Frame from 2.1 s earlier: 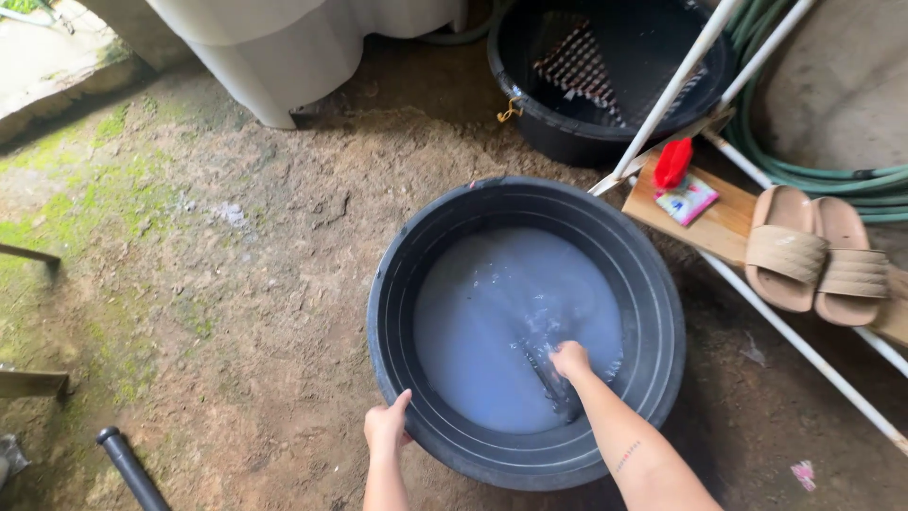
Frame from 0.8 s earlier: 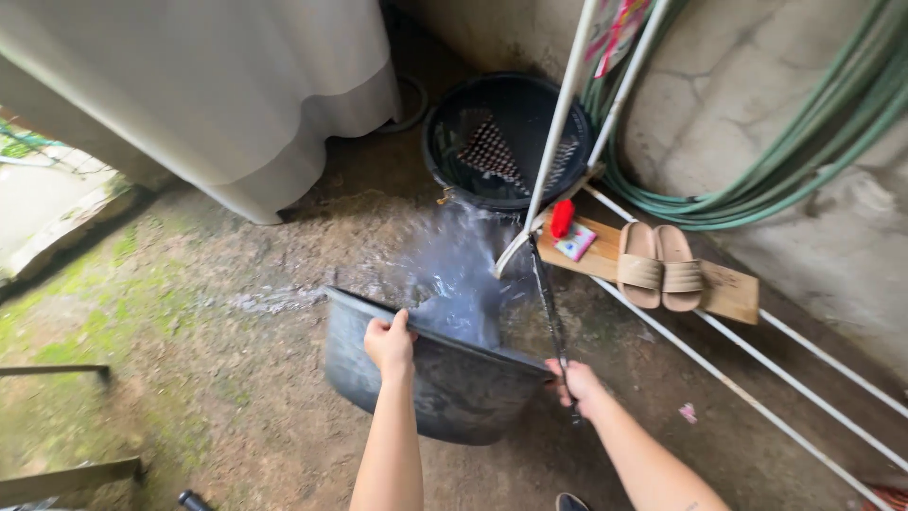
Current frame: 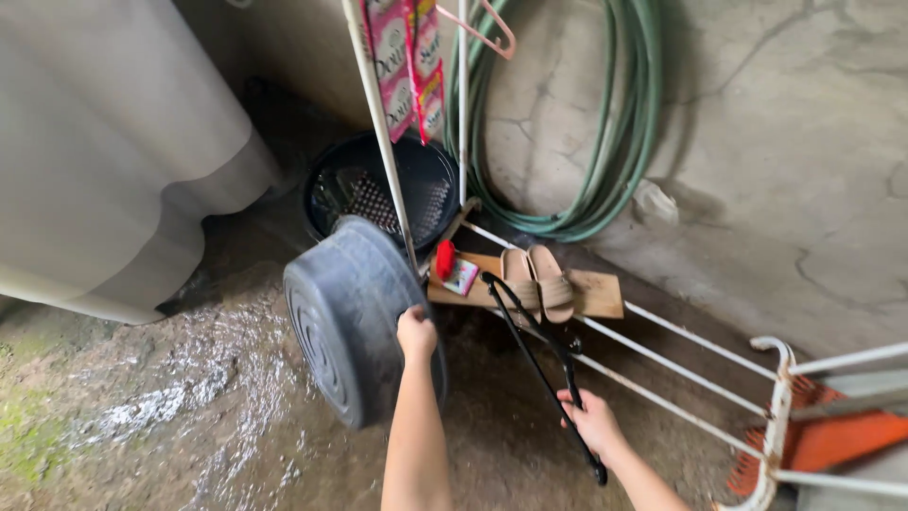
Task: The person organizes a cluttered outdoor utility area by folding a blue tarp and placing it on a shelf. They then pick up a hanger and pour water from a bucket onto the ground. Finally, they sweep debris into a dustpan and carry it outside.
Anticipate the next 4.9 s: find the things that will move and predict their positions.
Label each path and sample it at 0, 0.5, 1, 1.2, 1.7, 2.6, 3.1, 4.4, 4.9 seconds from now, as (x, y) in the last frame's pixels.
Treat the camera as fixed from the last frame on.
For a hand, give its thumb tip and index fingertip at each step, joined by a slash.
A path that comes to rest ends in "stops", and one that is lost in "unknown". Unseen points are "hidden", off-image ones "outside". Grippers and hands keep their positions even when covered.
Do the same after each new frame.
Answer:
large black plastic basin: (362, 324) (362, 356) stops
black clothes hanger: (546, 362) (609, 361) outside outside hidden hidden hidden hidden hidden
small black hair tie: hidden hidden hidden hidden outside outside (819, 509) outside outside
left hand: (429, 314)/(420, 306) (478, 389)/(466, 356) (647, 493)/(648, 445) outside outside outside (588, 395)/(586, 389) (356, 107)/(354, 100) (378, 88)/(362, 75)
right hand: (564, 404)/(559, 396) (646, 422)/(648, 395) outside outside outside outside (643, 394)/(637, 381) (418, 67)/(413, 76) (423, 35)/(423, 36)

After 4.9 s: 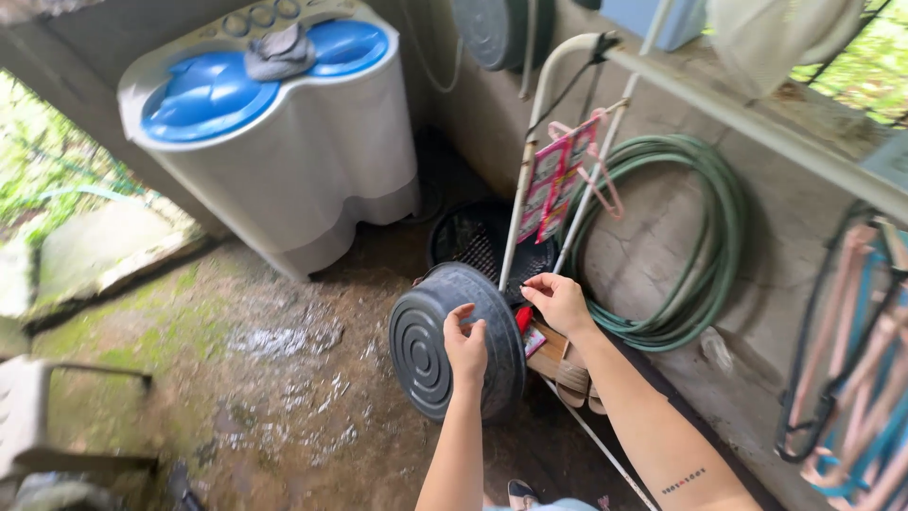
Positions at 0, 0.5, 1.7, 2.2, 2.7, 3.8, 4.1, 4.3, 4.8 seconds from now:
small black hair tie: (514, 295) (436, 248) (207, 35) (207, 35) hidden hidden hidden hidden hidden
coiled green garden hose: (650, 241) (650, 241) (650, 241) (650, 241) (650, 241) (650, 241) (650, 241) (650, 241) (643, 202)
left hand: (482, 321)/(473, 306) (433, 291)/(425, 279) (272, 209)/(268, 202) (330, 211)/(332, 204) (412, 236)/(417, 231) (613, 162)/(615, 157) (633, 145)/(637, 142) (638, 141)/(641, 136) (670, 122)/(671, 111)
right hand: (525, 288)/(525, 285) (459, 261)/(459, 258) (331, 145)/(341, 133) (416, 207)/(425, 201) (511, 255)/(524, 251) (637, 151)/(645, 152) (683, 129)/(688, 135) (701, 117)/(704, 121) (701, 109)/(691, 115)

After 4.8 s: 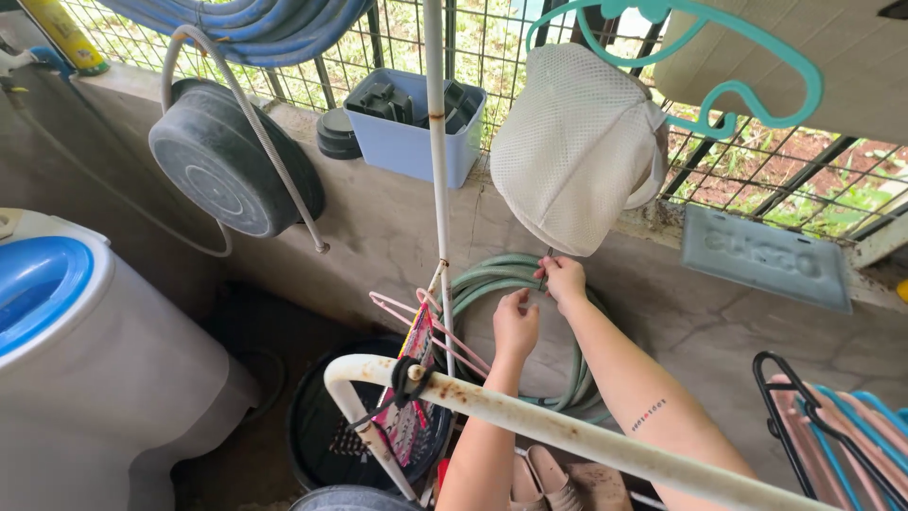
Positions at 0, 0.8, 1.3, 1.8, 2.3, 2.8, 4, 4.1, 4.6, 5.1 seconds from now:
coiled green garden hose: (525, 335) (541, 339) (539, 339) (536, 327) (546, 318) (547, 330) (561, 310) (561, 306) (556, 312) (543, 302)
left hand: (535, 307)/(526, 289) (554, 264)/(549, 263) (549, 241)/(547, 242) (549, 186)/(543, 174) (542, 211)/(550, 219) (548, 164)/(554, 173) (544, 185)/(551, 188) (546, 187)/(550, 185) (535, 175)/(530, 163) (552, 174)/(545, 157)
right hand: (546, 259)/(539, 266) (559, 233)/(548, 242) (552, 211)/(549, 213) (530, 169)/(534, 144) (568, 128)/(556, 137) (548, 229)/(541, 214) (584, 138)/(598, 87) (577, 139)/(584, 93) (590, 141)/(596, 115) (604, 107)/(609, 79)

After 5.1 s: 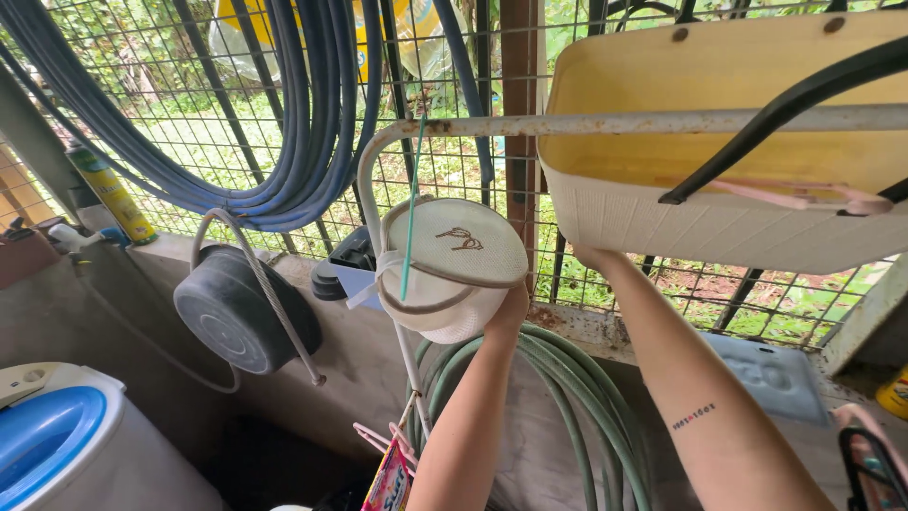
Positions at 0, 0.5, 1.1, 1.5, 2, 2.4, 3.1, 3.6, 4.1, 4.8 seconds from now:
coiled green garden hose: (532, 423) (546, 418) (546, 418) (557, 424) hidden hidden hidden hidden (543, 408) (534, 417)
left hand: (527, 288)/(519, 272) (517, 278)/(510, 263) (514, 277)/(505, 262) (520, 265)/(504, 247) unknown
right hand: (570, 224)/(572, 199) (587, 231)/(585, 213) (579, 238)/(575, 232) (587, 243)/(584, 237) (567, 246)/(567, 235) (561, 228)/(566, 243) (571, 227)/(576, 224) (556, 248)/(561, 261) (565, 265)/(571, 291) (550, 310)/(555, 325)

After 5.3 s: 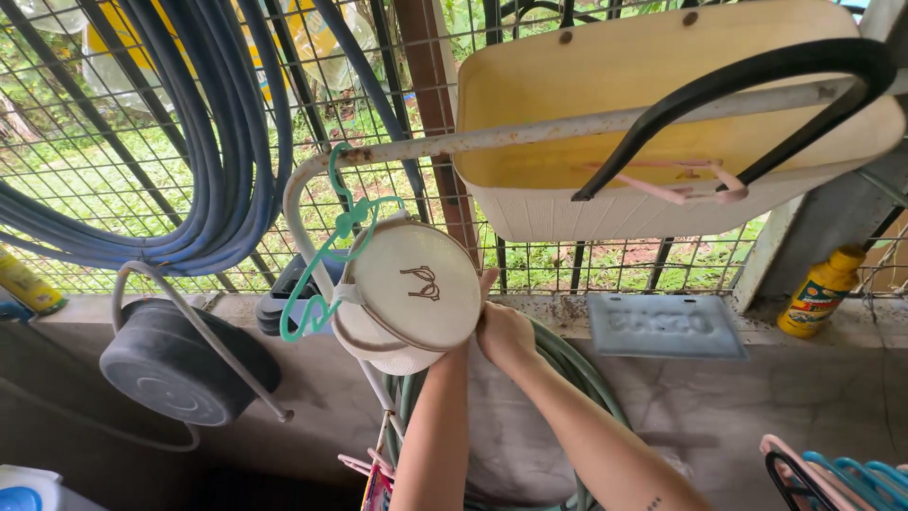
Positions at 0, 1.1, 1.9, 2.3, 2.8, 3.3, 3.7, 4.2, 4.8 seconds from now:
coiled green garden hose: (508, 409) (517, 415) (510, 440) (494, 399) stops
left hand: (476, 275)/(463, 260) (489, 304)/(475, 289) (479, 328)/(466, 313) (481, 405)/(475, 385) outside outside outside outside outside
right hand: (481, 319)/(482, 317) (493, 355)/(493, 311) (500, 384)/(494, 326) (537, 409)/(529, 374) (560, 461)/(564, 460) outside outside outside outside

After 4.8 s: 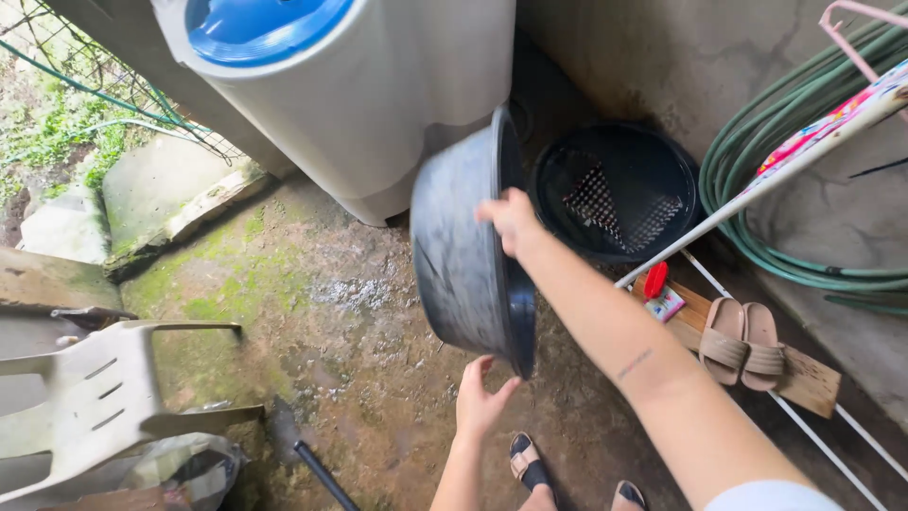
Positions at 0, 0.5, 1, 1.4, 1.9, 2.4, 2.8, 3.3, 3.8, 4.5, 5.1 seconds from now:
large black plastic basin: (475, 244) (451, 149) (487, 136) (516, 74) (568, 37) outside outside outside outside outside outside
left hand: (516, 383)/(491, 358) (404, 126)/(396, 135) outside (571, 161)/(549, 162) outside outside outside outside outside outside (502, 50)/(508, 35)
right hand: (478, 211)/(487, 198) (586, 177)/(573, 136) (559, 251)/(568, 239) (552, 67)/(565, 71) (583, 67)/(629, 10) outside outside outside outside outside outside

